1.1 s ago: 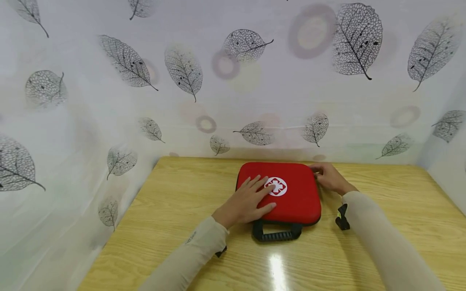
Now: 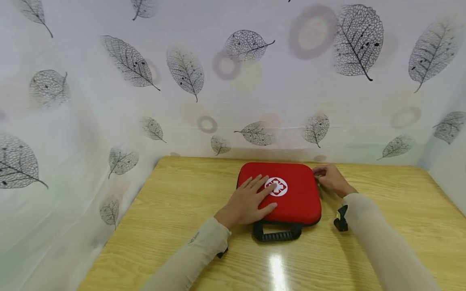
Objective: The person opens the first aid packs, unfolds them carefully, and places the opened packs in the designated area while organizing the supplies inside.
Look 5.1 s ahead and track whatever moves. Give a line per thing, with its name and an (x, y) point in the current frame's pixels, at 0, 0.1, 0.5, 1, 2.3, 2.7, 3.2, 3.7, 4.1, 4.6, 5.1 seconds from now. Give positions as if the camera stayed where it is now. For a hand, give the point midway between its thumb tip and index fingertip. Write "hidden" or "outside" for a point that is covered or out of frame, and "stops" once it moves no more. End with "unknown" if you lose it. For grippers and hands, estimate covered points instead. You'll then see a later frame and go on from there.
red first aid case: (279, 194) (279, 194) (279, 194) (278, 193) (279, 196) (279, 197) (279, 196) (276, 194) (273, 196) (271, 198) (273, 203)
right hand: (314, 176) (313, 175) (312, 175) (314, 176) (323, 201) (325, 216) (326, 224) (325, 210) (322, 199) (317, 190) (314, 183)

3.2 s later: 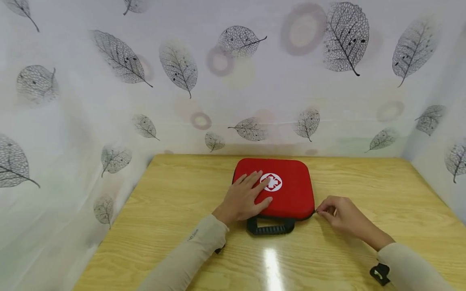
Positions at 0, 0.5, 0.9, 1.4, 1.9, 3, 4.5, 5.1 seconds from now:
right hand: (318, 215) (317, 201) (314, 191) (309, 183) (306, 177) (310, 181) (305, 180) (307, 185)

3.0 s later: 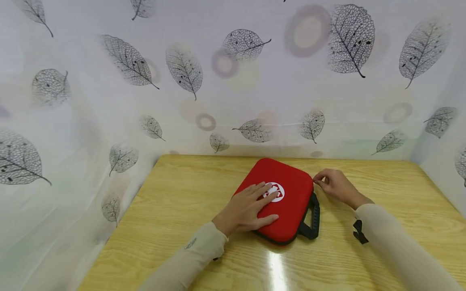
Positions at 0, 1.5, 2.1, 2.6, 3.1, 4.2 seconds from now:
left hand: (276, 206) (281, 201) (276, 204) (277, 204) (280, 199) (281, 197)
right hand: (315, 183) (310, 182) (312, 187) (314, 201) (319, 213) (318, 224)

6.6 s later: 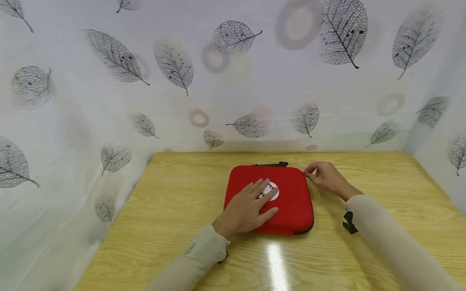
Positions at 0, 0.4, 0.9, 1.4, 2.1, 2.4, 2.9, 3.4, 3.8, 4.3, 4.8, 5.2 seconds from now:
red first aid case: (269, 199) (268, 199) (269, 198) (269, 198) (269, 198) (266, 195) (258, 192) (258, 197) (263, 200) (270, 204) stops
right hand: (306, 176) (311, 182) (316, 202) (320, 218) (319, 230) (318, 218) (311, 197) (307, 183) (304, 176) (299, 171) (300, 173) (306, 180)

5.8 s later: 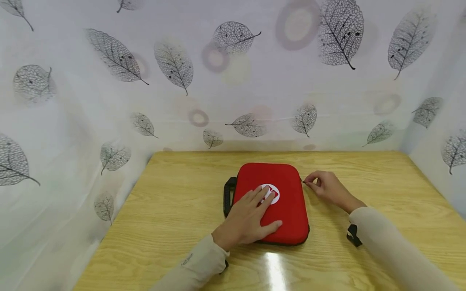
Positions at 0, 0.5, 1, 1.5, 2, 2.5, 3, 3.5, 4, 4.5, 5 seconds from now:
red first aid case: (270, 202) (273, 197) stops
left hand: (277, 208) (280, 202) (257, 202) (241, 213) (241, 220) (243, 222) (245, 219) (246, 215) (253, 212) (266, 206) (278, 203)
right hand: (306, 185) (308, 180) (311, 178) (305, 192) (300, 203) (300, 206) (301, 206) (301, 205) (302, 206) (305, 207) (304, 198)

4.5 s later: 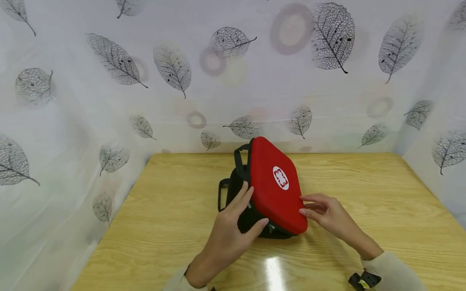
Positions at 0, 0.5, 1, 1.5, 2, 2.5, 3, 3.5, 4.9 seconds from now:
red first aid case: (269, 193) (268, 194) (270, 194) (276, 196) (282, 196) (272, 196) (268, 196) stops
wrapped white gauze roll: hidden hidden hidden (266, 199) (266, 199) (266, 199) (266, 199) (266, 199) (241, 189)
left hand: (261, 205) (273, 201) (288, 198) (286, 195) (225, 195) (208, 205) (202, 200) stops
right hand: (300, 206) (299, 198) (288, 182) (302, 186) (334, 190) (347, 195) (346, 211) (346, 215) (256, 183)

